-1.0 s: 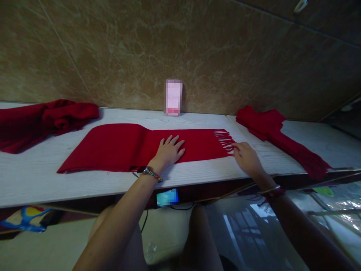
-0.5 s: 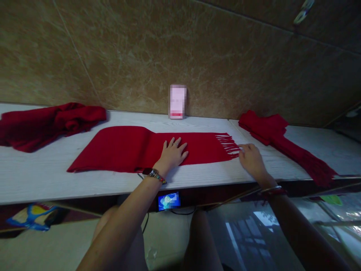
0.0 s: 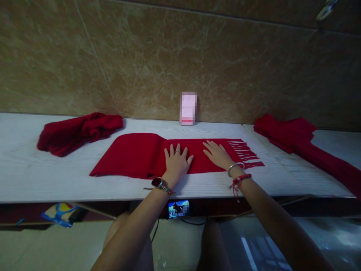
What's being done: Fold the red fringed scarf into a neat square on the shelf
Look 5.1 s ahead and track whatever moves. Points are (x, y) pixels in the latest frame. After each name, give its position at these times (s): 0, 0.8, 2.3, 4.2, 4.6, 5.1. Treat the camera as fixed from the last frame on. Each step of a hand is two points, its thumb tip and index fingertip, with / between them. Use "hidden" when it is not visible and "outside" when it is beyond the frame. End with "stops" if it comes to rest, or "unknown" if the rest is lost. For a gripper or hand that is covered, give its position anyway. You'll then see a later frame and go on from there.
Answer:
red fringed scarf: (169, 156) (178, 156) hidden (155, 159) (161, 159) (161, 159)
left hand: (192, 155)/(186, 148) (148, 143)/(146, 134) unknown
right hand: (204, 151)/(202, 143) (196, 158)/(191, 150) (199, 157)/(193, 150) (212, 157)/(206, 148) (192, 152)/(189, 143) (228, 142)/(225, 135)

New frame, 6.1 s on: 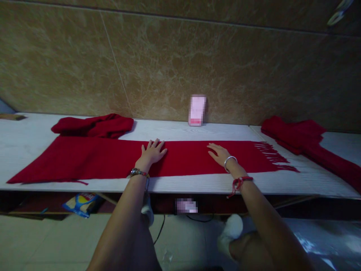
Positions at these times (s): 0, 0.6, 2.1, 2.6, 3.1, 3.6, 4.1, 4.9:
red fringed scarf: (170, 158) (171, 159) (169, 165) (172, 165) (173, 165) (168, 165) stops
left hand: (165, 148)/(163, 142) (165, 146)/(166, 140) (147, 174)/(156, 175) (164, 172)/(172, 171) (164, 176)/(172, 175) (198, 166)/(196, 155) (200, 168)/(197, 156) (204, 171)/(202, 159)
right hand: (208, 152)/(203, 147) (223, 143)/(218, 141) (260, 169)/(252, 171) (263, 171)/(252, 170) (265, 174)/(256, 175) (219, 161)/(213, 153) (269, 162)/(266, 158) (241, 163)/(234, 155)

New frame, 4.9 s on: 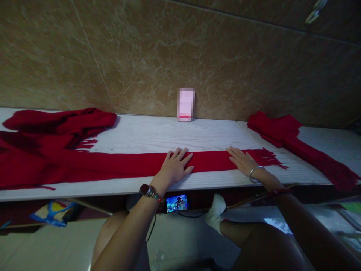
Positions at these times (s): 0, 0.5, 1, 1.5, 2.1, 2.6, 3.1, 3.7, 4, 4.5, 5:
red fringed scarf: (157, 163) (157, 163) (157, 163) (157, 163) (157, 163) (157, 163) (157, 163) (136, 160) (130, 162) (151, 160) (151, 160)
left hand: (192, 167)/(191, 155) (189, 164)/(188, 153) (178, 165)/(174, 153) (184, 165)/(182, 153) (185, 164)/(184, 153) (177, 159)/(174, 149) (129, 164)/(129, 152) (81, 164)/(94, 159) (85, 176)/(98, 169) (115, 168)/(119, 157) (146, 166)/(155, 156)
right hand: (228, 157)/(223, 150) (196, 162)/(191, 152) (229, 156)/(225, 150) (205, 155)/(201, 147) (225, 151)/(221, 146) (227, 148)/(222, 144) (185, 155)/(180, 148) (136, 165)/(133, 167) (136, 173)/(132, 174) (136, 175)/(129, 165) (173, 164)/(171, 152)

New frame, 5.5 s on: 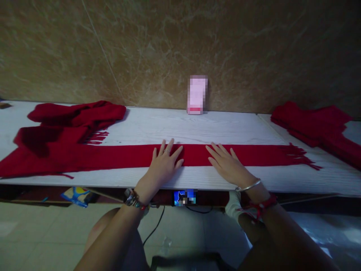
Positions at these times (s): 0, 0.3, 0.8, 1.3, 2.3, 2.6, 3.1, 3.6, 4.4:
left hand: (179, 159)/(179, 147) (182, 159)/(185, 148) (196, 159)/(192, 146) (199, 157)/(191, 143) (201, 159)/(192, 145) (194, 157)/(187, 145) (161, 155)/(157, 144) (129, 153)/(123, 144) (147, 159)/(151, 150)
right hand: (209, 158)/(204, 148) (220, 153)/(215, 142) (217, 156)/(211, 146) (241, 151)/(238, 141) (245, 148)/(244, 140) (199, 156)/(198, 143) (203, 157)/(199, 146) (171, 158)/(169, 144) (191, 159)/(186, 149)

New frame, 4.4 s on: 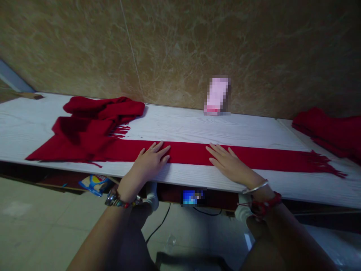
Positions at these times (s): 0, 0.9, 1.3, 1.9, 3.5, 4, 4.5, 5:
red fringed scarf: (175, 153) (175, 153) (175, 153) (178, 150) (179, 151) (185, 150) stops
left hand: (167, 156)/(170, 147) (218, 153)/(209, 142) (257, 158)/(255, 147) (270, 153)/(266, 149) (270, 153)/(266, 154) (286, 128)/(285, 132) (300, 115)/(299, 114) (307, 120)/(308, 120)
right hand: (210, 159)/(204, 148) (298, 161)/(293, 154) (285, 169)/(273, 161) (282, 170)/(272, 169) (283, 165)/(273, 163) (309, 154)/(296, 147) (319, 139)/(318, 127) (311, 139)/(308, 133)

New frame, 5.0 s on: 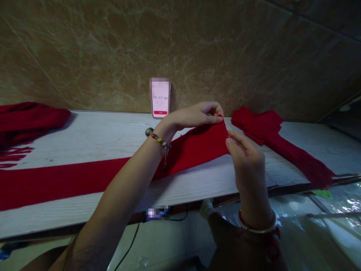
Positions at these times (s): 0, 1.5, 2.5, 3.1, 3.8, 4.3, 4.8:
left hand: (220, 122)/(223, 122) (205, 155)/(216, 149) (211, 160)/(211, 146) (209, 170)/(206, 154) (199, 164)/(200, 162) (199, 162)/(200, 162) (197, 160)/(200, 161)
right hand: (223, 140)/(223, 134) (229, 143)/(229, 142) (220, 148)/(220, 148) (215, 155)/(214, 153) (209, 163)/(203, 161) stops

